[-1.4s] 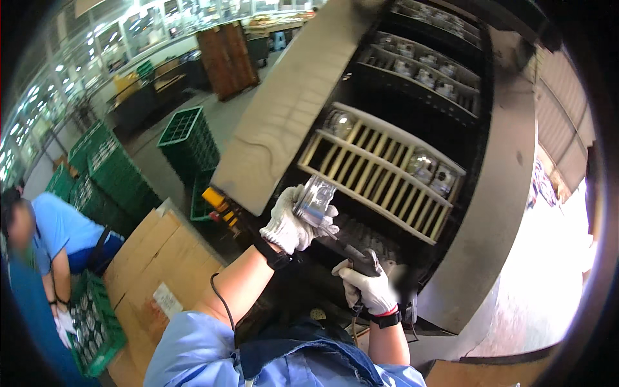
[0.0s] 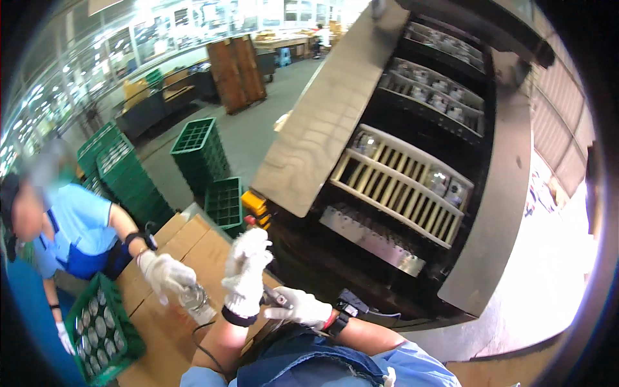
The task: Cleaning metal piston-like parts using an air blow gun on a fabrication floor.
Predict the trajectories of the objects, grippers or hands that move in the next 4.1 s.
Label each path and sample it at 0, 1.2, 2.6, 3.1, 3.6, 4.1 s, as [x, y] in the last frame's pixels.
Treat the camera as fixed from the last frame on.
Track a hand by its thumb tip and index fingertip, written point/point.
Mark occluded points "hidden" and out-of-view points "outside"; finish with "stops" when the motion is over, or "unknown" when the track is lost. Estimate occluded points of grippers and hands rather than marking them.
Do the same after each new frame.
air blow gun: [275, 298] [475, 246] [317, 268] [287, 287] [305, 273] [244, 283]
silver metal piston: [366, 144] [373, 142] [223, 254] [232, 264] [229, 276] [213, 278]
left hand: [258, 253]/[254, 235] [377, 154]/[361, 144] [201, 248]/[217, 238] [217, 257]/[238, 250] [219, 267]/[217, 258] [200, 269]/[194, 265]
right hand: [266, 311]/[270, 300] [455, 262]/[452, 259] [313, 286]/[314, 288] [284, 301]/[289, 303] [303, 290]/[303, 289] [251, 300]/[249, 273]

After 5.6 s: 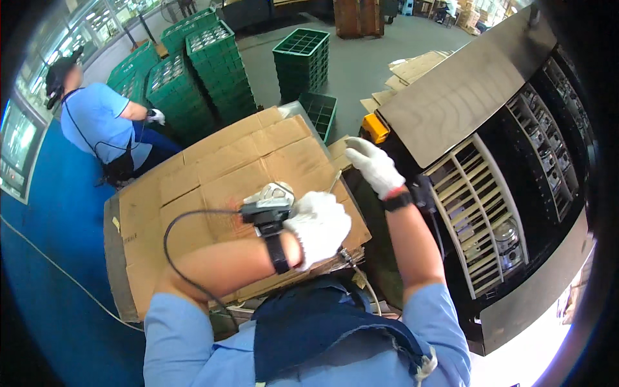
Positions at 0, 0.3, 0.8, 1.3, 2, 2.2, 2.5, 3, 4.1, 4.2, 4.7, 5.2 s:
left hand: [331, 235]/[329, 228] [381, 248]/[372, 248] [377, 278]/[374, 270] [375, 284]/[375, 275] [377, 303]/[380, 296] [379, 291]/[381, 284] [378, 296]/[381, 289] [392, 288]/[394, 279] [377, 300]/[383, 296] [378, 298]/[382, 294] [378, 281]/[381, 277] [352, 284]/[354, 274]
right hand: [344, 152]/[345, 143] [368, 250]/[361, 185] [350, 254]/[352, 234] [369, 279]/[374, 261] [387, 263]/[387, 255] [380, 270]/[380, 261] [375, 290]/[373, 267] [372, 292]/[385, 258] [384, 249]/[383, 241] [381, 253]/[379, 245] [358, 304]/[357, 264] [365, 231]/[369, 206]

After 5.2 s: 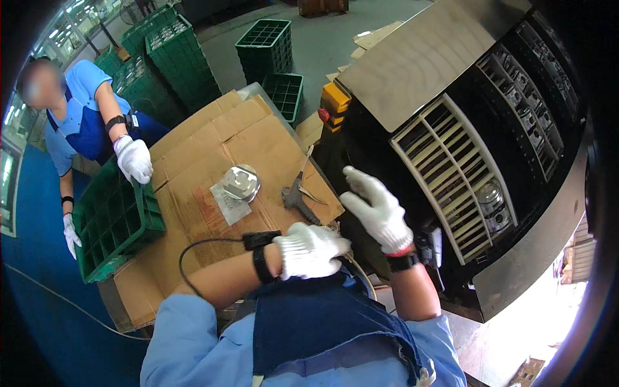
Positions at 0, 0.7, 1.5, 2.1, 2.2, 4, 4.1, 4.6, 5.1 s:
air blow gun: [294, 196] [319, 197] [281, 198] [281, 198] [281, 198] [447, 272] [463, 284] [480, 288] [473, 284]
left hand: [335, 261]/[337, 251] [305, 228]/[300, 221] [325, 257]/[326, 252] [332, 242]/[337, 237] [333, 242]/[338, 236] [308, 111]/[304, 109] [317, 117]/[311, 108] [476, 203]/[468, 179] [473, 190]/[478, 178]
right hand: [342, 203]/[344, 177] [318, 205]/[323, 193] [283, 257]/[261, 214] [304, 202]/[306, 194] [304, 205]/[304, 197] [436, 269]/[432, 261] [456, 274]/[452, 271] [472, 279]/[474, 274] [461, 279]/[460, 273]

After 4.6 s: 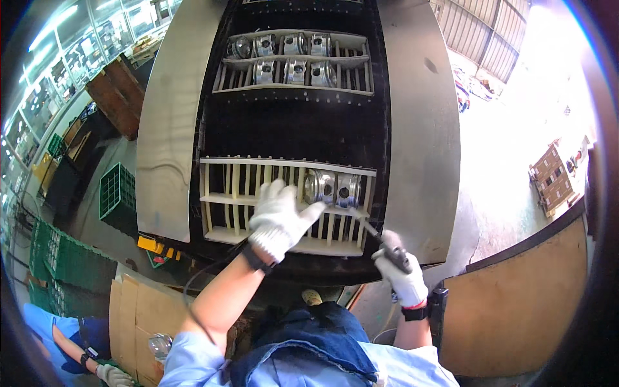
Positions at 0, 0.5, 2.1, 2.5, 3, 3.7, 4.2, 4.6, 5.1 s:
air blow gun: [395, 257] [379, 268] [396, 262] [405, 278] [332, 266] [214, 314] [347, 66] [386, 89] [385, 98]
silver metal piston: [320, 187] [295, 213] [133, 336] [133, 336] hidden hidden hidden hidden hidden
silver metal piston: [347, 191] [347, 191] [347, 191] [352, 193] [256, 225] [159, 337] [160, 353] hidden hidden
silver metal piston: [264, 73] [264, 73] [264, 73] [264, 73] [264, 73] [264, 73] [264, 73] [264, 73] [251, 74]
left hand: [312, 206]/[285, 196] [284, 213]/[284, 192] [266, 249]/[246, 215] [358, 206]/[347, 186] [227, 214]/[269, 205] [152, 338]/[151, 327] [138, 338]/[134, 338] [160, 178]/[154, 158] [243, 77]/[240, 78]
right hand: [380, 259]/[378, 252] [362, 277]/[356, 273] [384, 265]/[382, 260] [389, 279]/[388, 272] [317, 283]/[309, 277] [217, 332]/[215, 322] [324, 83]/[333, 90] [371, 103]/[381, 116] [375, 109]/[379, 124]

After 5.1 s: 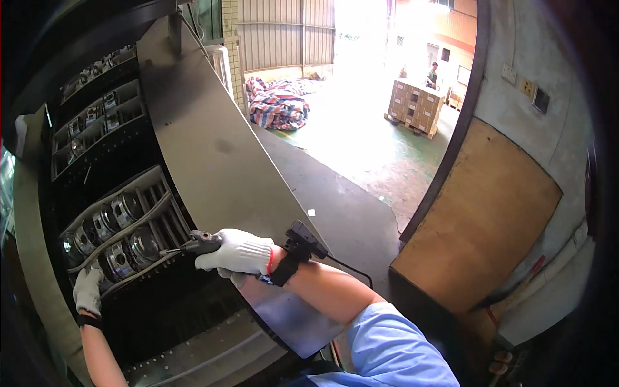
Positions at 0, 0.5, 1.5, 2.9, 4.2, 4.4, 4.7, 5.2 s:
air blow gun: [201, 244] [207, 261] outside [258, 278] outside [252, 280] [266, 271] [268, 272]
silver metal piston: [97, 274] [111, 325] hidden hidden hidden hidden hidden hidden
silver metal piston: [120, 259] [120, 259] [120, 259] [126, 274] hidden hidden hidden hidden
silver metal piston: [144, 247] [144, 247] [144, 247] [144, 247] [144, 247] [144, 247] [144, 247] [147, 269]
left hand: [95, 270]/[94, 268] [107, 323]/[107, 304] unknown
right hand: [199, 264]/[214, 268] [205, 282]/[216, 288] outside [248, 301]/[249, 302] outside [238, 306]/[241, 303] [256, 289]/[259, 289] [258, 294]/[256, 295]

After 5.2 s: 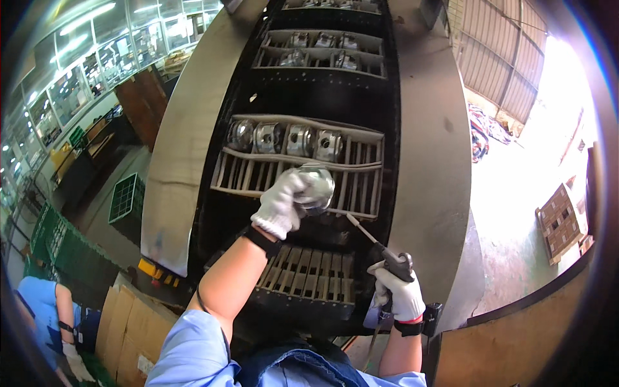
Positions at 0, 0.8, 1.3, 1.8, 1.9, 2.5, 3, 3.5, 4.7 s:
air blow gun: [397, 265] [244, 314] [289, 211] [399, 233] [403, 241] [356, 243] [278, 284] [209, 331] [402, 244]
silver metal piston: [313, 188] [152, 303] [145, 357] hidden hidden hidden hidden hidden hidden
silver metal piston: [269, 137] [269, 137] [269, 137] [269, 137] [265, 141] [264, 175] [174, 233] [128, 332] hidden
silver metal piston: [299, 140] [299, 140] [299, 140] [299, 140] [299, 140] [299, 140] [299, 140] [299, 140] [281, 156]
left hand: [302, 176]/[311, 172] [152, 298]/[154, 286] [140, 350]/[132, 346] [241, 188]/[224, 168] [263, 152]/[248, 152] [258, 187]/[261, 174] [183, 231]/[172, 229] [146, 332]/[123, 317] [264, 153]/[289, 147]
right hand: [377, 272]/[373, 271] [235, 335]/[234, 334] [272, 228]/[278, 215] [385, 240]/[385, 242] [387, 250]/[384, 250] [337, 258]/[332, 255] [263, 301]/[261, 299] [205, 345]/[207, 341] [379, 253]/[372, 249]

